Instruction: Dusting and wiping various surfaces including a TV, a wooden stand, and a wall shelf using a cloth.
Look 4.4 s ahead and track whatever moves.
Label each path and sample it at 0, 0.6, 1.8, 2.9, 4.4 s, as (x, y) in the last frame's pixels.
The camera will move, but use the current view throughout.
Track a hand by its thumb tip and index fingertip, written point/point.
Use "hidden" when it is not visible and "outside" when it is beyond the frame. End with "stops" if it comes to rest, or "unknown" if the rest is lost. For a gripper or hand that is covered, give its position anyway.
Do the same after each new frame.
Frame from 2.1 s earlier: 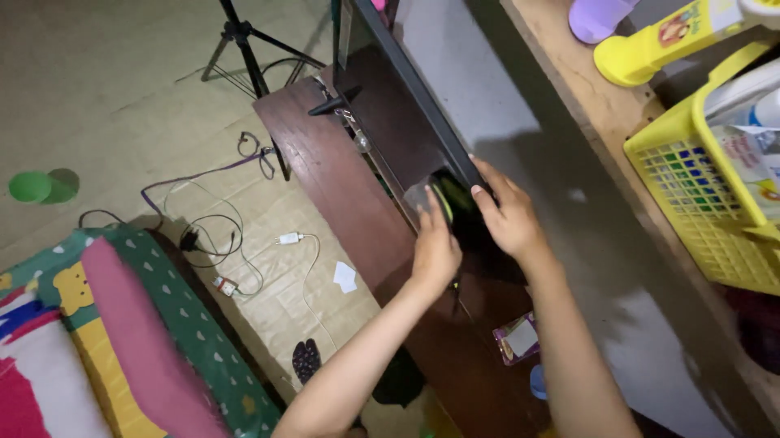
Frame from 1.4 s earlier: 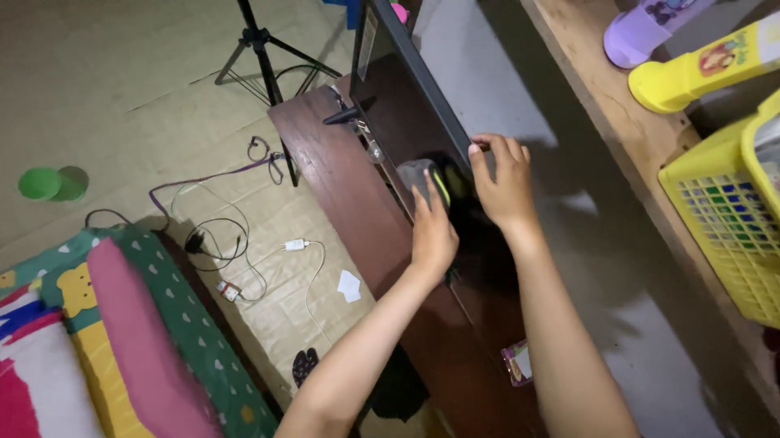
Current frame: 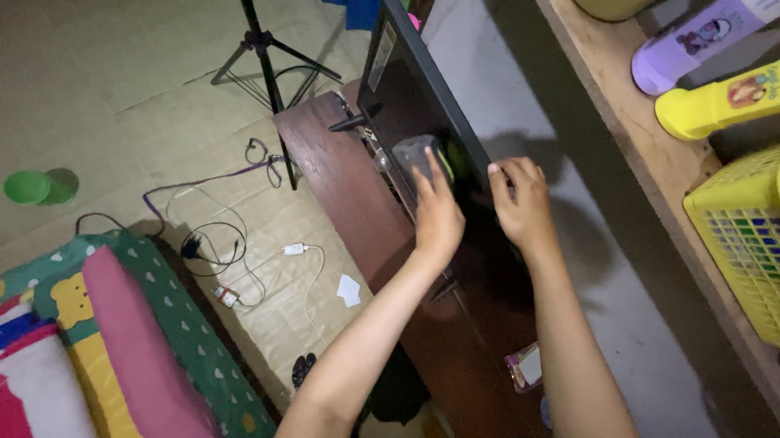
grey and yellow dusting mitt: (422, 165) (418, 191) (391, 144) (386, 151) (537, 159)
black flat-screen TV: (441, 161) (450, 156) (434, 128) (449, 136) (488, 148)
left hand: (445, 202)/(423, 150) (433, 220)/(417, 173) (408, 177)/(388, 131) (394, 156)/(362, 113) (480, 109)/(435, 71)
right hand: (494, 170)/(495, 168) (505, 169)/(505, 159) (442, 82)/(437, 46) (450, 78)/(455, 35) (530, 182)/(540, 135)

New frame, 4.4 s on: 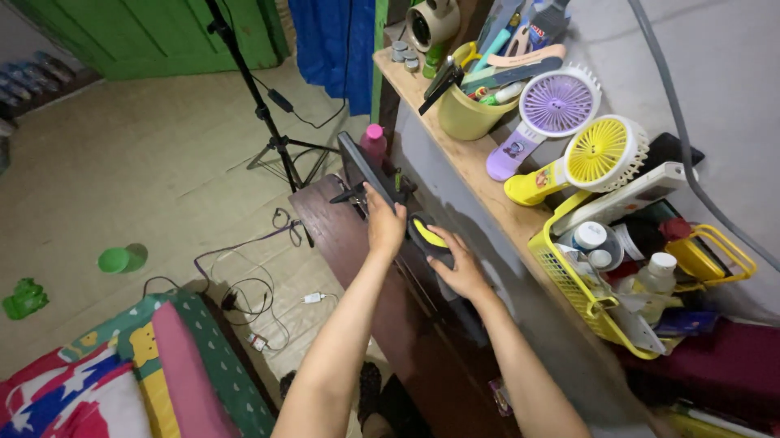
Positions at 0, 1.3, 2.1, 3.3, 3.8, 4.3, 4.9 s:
grey and yellow dusting mitt: (431, 242) (320, 174) (337, 194) (373, 226) (425, 286) (444, 287) (449, 267)
black flat-screen TV: (408, 231) (359, 262) (350, 264) (345, 260) (360, 256) (396, 244) (406, 235)
left hand: (399, 204)/(360, 183) (345, 237)/(312, 222) (335, 238)/(304, 223) (334, 233)/(301, 218) (350, 225)/(311, 210) (395, 213)/(354, 193) (408, 205)/(368, 186)
right hand: (429, 259)/(431, 225) (317, 180)/(314, 153) (334, 206)/(335, 181) (369, 229)/(372, 215) (424, 292)/(426, 278) (432, 290)/(446, 261) (445, 291)/(448, 245)

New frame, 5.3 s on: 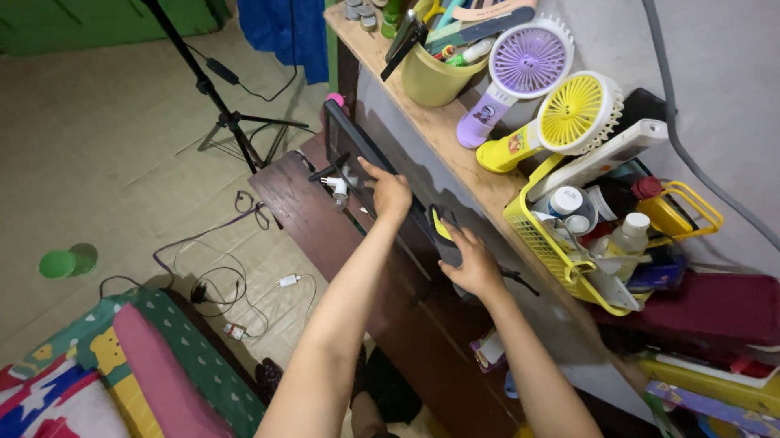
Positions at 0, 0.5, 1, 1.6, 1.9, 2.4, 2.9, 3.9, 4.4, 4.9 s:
grey and yellow dusting mitt: (447, 241) (451, 243) (450, 237) (310, 266) (198, 282) (6, 296) outside outside outside outside
black flat-screen TV: (397, 204) (398, 207) (404, 234) (404, 234) (404, 234) (404, 234) (404, 234) hidden hidden hidden
left hand: (400, 177)/(354, 160) (402, 179)/(357, 163) (359, 189)/(332, 173) (194, 249)/(177, 225) (74, 275)/(31, 253) outside outside outside outside outside
right hand: (441, 263)/(444, 217) (444, 267)/(447, 221) (437, 253)/(449, 209) (302, 284)/(305, 238) (189, 300)/(179, 251) (2, 318)/outside outside outside outside outside

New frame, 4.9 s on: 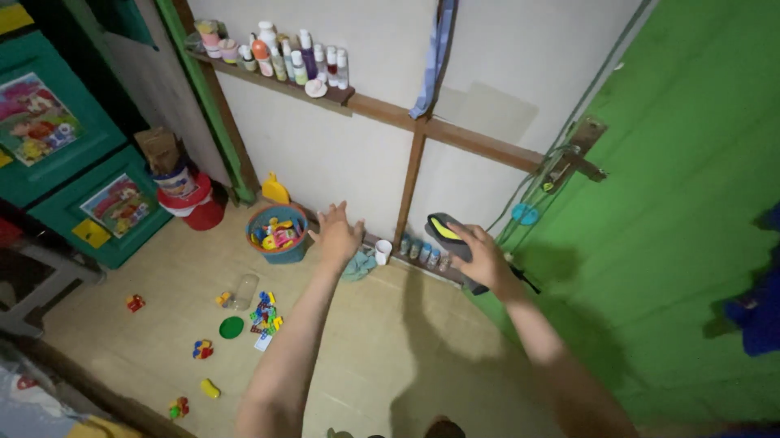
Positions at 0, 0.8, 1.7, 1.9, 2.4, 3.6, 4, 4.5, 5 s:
grey and yellow dusting mitt: (453, 245) (446, 161) (457, 175) (461, 170) (459, 180) (492, 207) (496, 208) (499, 209) (492, 187)
left hand: (363, 224)/(342, 201) (368, 160)/(349, 144) (363, 164)/(352, 150) (374, 172)/(366, 157) (393, 194)/(384, 180) (433, 192)/(423, 177) (438, 196)/(429, 180) (429, 197)/(419, 183) (423, 197)/(413, 182)
right hand: (453, 258)/(450, 224) (439, 165)/(437, 142) (445, 173)/(448, 162) (455, 174)/(457, 157) (457, 188)/(452, 172) (491, 203)/(481, 186) (493, 209)/(490, 194) (494, 212)/(495, 203) (492, 189)/(487, 169)

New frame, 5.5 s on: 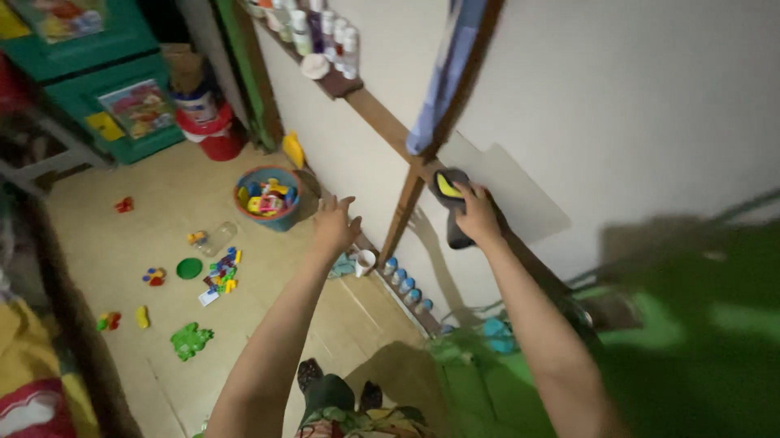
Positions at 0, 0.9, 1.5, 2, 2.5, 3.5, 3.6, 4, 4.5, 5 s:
grey and yellow dusting mitt: (457, 206) (419, 199) (404, 193) (418, 182) (400, 217) (379, 205) (363, 182) (349, 178) (371, 211) (345, 184)
small round pale pink jar: (314, 66) (314, 66) (314, 66) (314, 66) (314, 66) (287, 139) (279, 145) (240, 151) (259, 144) (257, 149)
left hand: (359, 221)/(352, 197) (323, 204)/(317, 181) (324, 198)/(318, 175) (321, 193)/(316, 170) (328, 183)/(335, 169) (296, 158)/(292, 154) (290, 164)/(286, 159) (253, 170)/(250, 163) (277, 161)/(276, 154) (269, 166)/(269, 160)
right hand: (458, 209)/(456, 185) (410, 202)/(422, 176) (402, 200)/(402, 171) (414, 176)/(420, 153) (400, 203)/(387, 193) (379, 196)/(373, 180) (361, 180)/(358, 158) (344, 180)/(339, 151) (360, 195)/(360, 187) (342, 186)/(336, 160)

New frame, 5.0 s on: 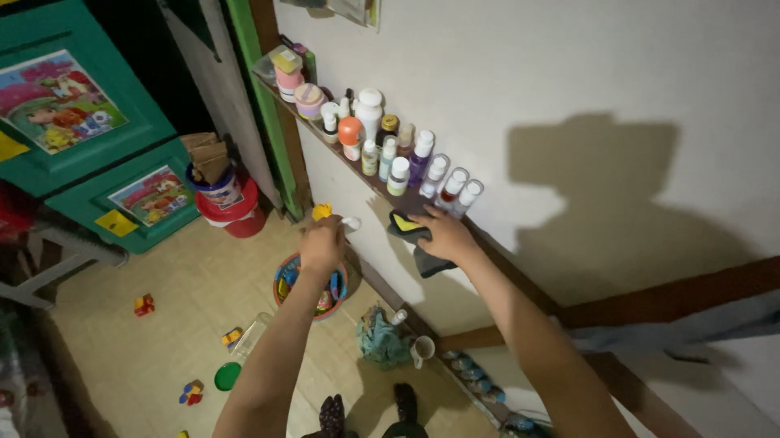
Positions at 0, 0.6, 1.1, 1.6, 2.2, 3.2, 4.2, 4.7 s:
grey and yellow dusting mitt: (423, 241) (497, 300) (508, 279) (471, 266) (455, 292) (443, 255) (461, 288) (444, 300)
small round pale pink jar: (350, 224) (399, 222) (437, 222) (449, 213) (449, 213) (390, 247) (344, 220) (320, 229)
left hand: (341, 228)/(339, 221) (385, 224)/(386, 214) (423, 233)/(427, 227) (449, 234)/(445, 217) (372, 225)/(374, 210) (373, 250)/(371, 238) (337, 229)/(335, 219) (316, 235)/(313, 226)
right hand: (420, 243)/(411, 215) (490, 282)/(490, 268) (510, 273)/(506, 267) (488, 250)/(480, 249) (462, 265)/(447, 268) (436, 253)/(434, 225) (441, 285)/(437, 276) (430, 287)/(413, 277)

